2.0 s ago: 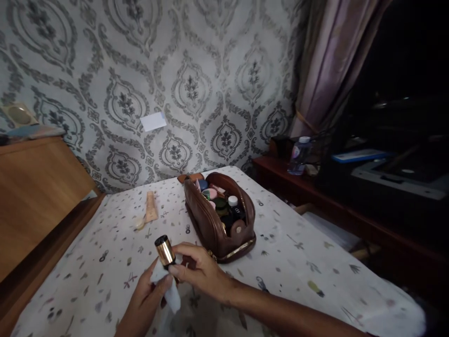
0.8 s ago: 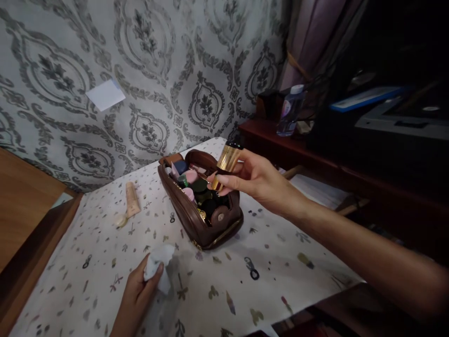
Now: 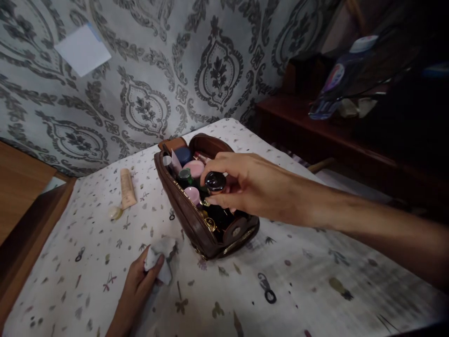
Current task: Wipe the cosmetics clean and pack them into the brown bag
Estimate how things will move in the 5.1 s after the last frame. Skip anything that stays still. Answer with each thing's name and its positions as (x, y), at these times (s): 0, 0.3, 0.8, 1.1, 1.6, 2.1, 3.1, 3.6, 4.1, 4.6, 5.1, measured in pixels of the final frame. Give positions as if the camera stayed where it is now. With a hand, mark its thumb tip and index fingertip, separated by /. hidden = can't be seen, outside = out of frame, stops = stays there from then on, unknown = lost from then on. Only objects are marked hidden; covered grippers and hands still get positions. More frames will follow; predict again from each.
gold bottle with black cap: (215, 184) (206, 186) (201, 197) (195, 195) (194, 191) hidden hidden hidden hidden hidden hidden
white wipe: (162, 256) (161, 257) (161, 258) (161, 260) (161, 261) (161, 261) (100, 213) (115, 224) (142, 253) (132, 256) (145, 255)
small jar with pale yellow lid: (116, 213) (116, 213) (116, 213) (116, 213) (116, 213) (116, 213) (116, 213) (132, 226) (157, 246) (155, 250) (162, 243)
left hand: (165, 256)/(163, 262) (165, 257)/(161, 267) (163, 256)/(159, 270) (164, 258)/(160, 271) (164, 259)/(162, 270) (165, 260)/(158, 272) (103, 219)/(104, 214) (120, 225)/(122, 225) (143, 251)/(151, 251) (127, 247)/(141, 256) (149, 265)/(151, 236)
right hand: (203, 196)/(209, 193) (198, 195)/(201, 194) (206, 202)/(194, 189) (204, 197)/(196, 198) (204, 197)/(197, 194) (206, 192)/(192, 190) (158, 317)/(153, 321) (132, 288)/(129, 269) (137, 271)/(152, 260) (132, 283)/(149, 254) (143, 268)/(153, 251)

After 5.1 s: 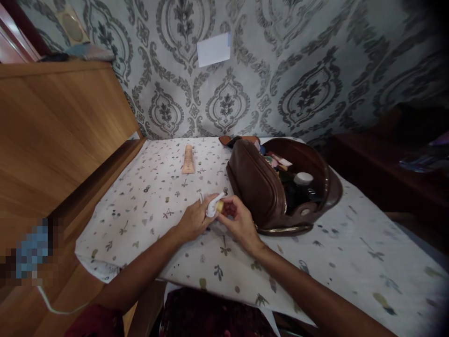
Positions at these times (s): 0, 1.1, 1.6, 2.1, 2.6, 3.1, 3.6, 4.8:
white wipe: (213, 205) (204, 215) (198, 204) (203, 215) (208, 216) (210, 216) (208, 217) (194, 160)
small jar with pale yellow lid: (220, 206) (214, 217) (218, 206) (227, 210) (297, 181) (289, 185) stops
peach cosmetic tube: (188, 161) (188, 161) (188, 161) (188, 161) (188, 161) (188, 161) (188, 161) (190, 152)
left hand: (218, 212)/(219, 195) (217, 225)/(210, 223) (208, 200)/(200, 214) (211, 210)/(204, 224) (217, 211)/(203, 226) (221, 215)/(206, 225) (217, 217)/(203, 227) (197, 167)/(187, 162)
right hand: (213, 212)/(220, 205) (211, 221)/(205, 205) (215, 210)/(219, 200) (223, 217)/(225, 198) (305, 189)/(299, 178) (291, 183)/(281, 179) (292, 189)/(294, 181) (215, 226)/(210, 222)

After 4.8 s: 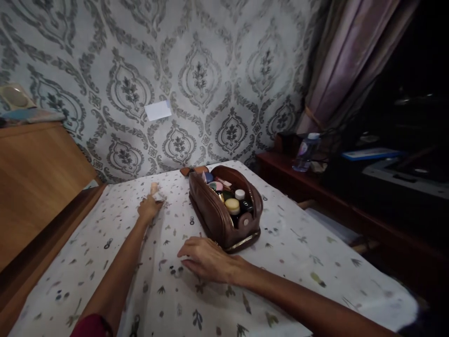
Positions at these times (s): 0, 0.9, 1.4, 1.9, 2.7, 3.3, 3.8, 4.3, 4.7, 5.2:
white wipe: (158, 198) (151, 268) (171, 263) (176, 265) (151, 261) (128, 259) (159, 261) (134, 254) (141, 248) (142, 245)
peach cosmetic tube: (154, 190) (162, 258) (148, 262) (154, 261) (165, 262) (158, 262) (166, 262) (159, 257) (162, 255) (161, 251)
left hand: (162, 203)/(152, 200) (153, 278)/(155, 249) (166, 275)/(172, 260) (173, 278)/(177, 265) (144, 269)/(152, 254) (123, 261)/(132, 252) (150, 271)/(158, 255) (127, 255)/(134, 242) (138, 251)/(143, 239) (136, 252)/(145, 238)
right hand: (183, 263)/(178, 259) (171, 269)/(166, 255) unknown

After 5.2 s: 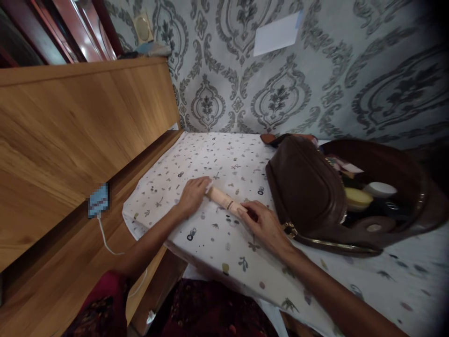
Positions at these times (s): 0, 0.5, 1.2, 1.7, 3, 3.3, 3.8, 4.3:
white wipe: (209, 186) (232, 203) (223, 197) (210, 184) (223, 198) (200, 181) (230, 179) (212, 176)
peach cosmetic tube: (223, 199) (223, 196) (230, 199) (229, 198) (231, 201) (225, 198) (240, 193) (229, 196)
left hand: (204, 189)/(212, 182) (225, 205)/(234, 199) (215, 201)/(225, 194) (204, 187)/(212, 180) (214, 201)/(226, 194) (199, 178)/(198, 173) (230, 194)/(226, 192) (209, 164)/(206, 158)
right hand: (240, 210)/(237, 209) (239, 214)/(237, 207) (239, 208)/(239, 204) (245, 201)/(249, 214) (245, 202)/(244, 209) (239, 208)/(234, 203) (230, 222)/(229, 199) (228, 229)/(225, 207)

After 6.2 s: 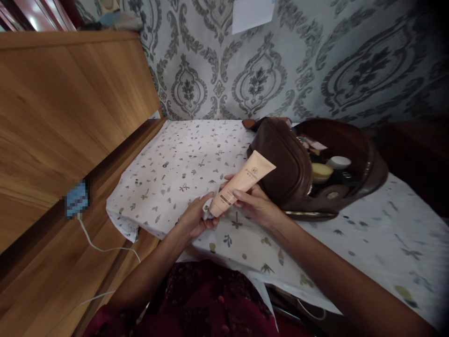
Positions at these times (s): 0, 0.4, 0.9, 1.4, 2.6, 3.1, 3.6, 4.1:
white wipe: (208, 210) (207, 213) (208, 203) (214, 201) (216, 192) stops
peach cosmetic tube: (241, 184) (239, 182) (242, 181) (220, 182) (320, 144) (319, 145) (325, 152) (324, 150)
left hand: (214, 191)/(221, 200) (214, 192)/(222, 204) (213, 191)/(214, 194) (215, 187)/(208, 179) (221, 180)/(216, 186) stops
right hand: (232, 190)/(227, 178) (233, 197)/(225, 174) (230, 196)/(226, 188) (220, 214)/(214, 189) (312, 141)/(319, 144) (306, 143)/(318, 150) (285, 119)/(284, 124) (292, 120)/(281, 120)

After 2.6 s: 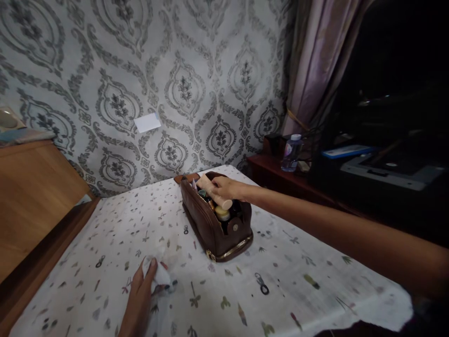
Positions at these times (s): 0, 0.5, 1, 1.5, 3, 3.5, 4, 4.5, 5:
white wipe: (159, 273) (157, 273) (155, 276) (153, 275) (119, 259) hidden hidden hidden hidden
left hand: (157, 257)/(159, 263) (158, 257)/(161, 260) (157, 257)/(159, 261) (157, 257)/(159, 261) (151, 247)/(145, 230) (168, 191)/(172, 196) unknown
right hand: (208, 192)/(213, 193) (205, 195)/(214, 198) (188, 183)/(190, 185) (193, 182)/(188, 183) unknown

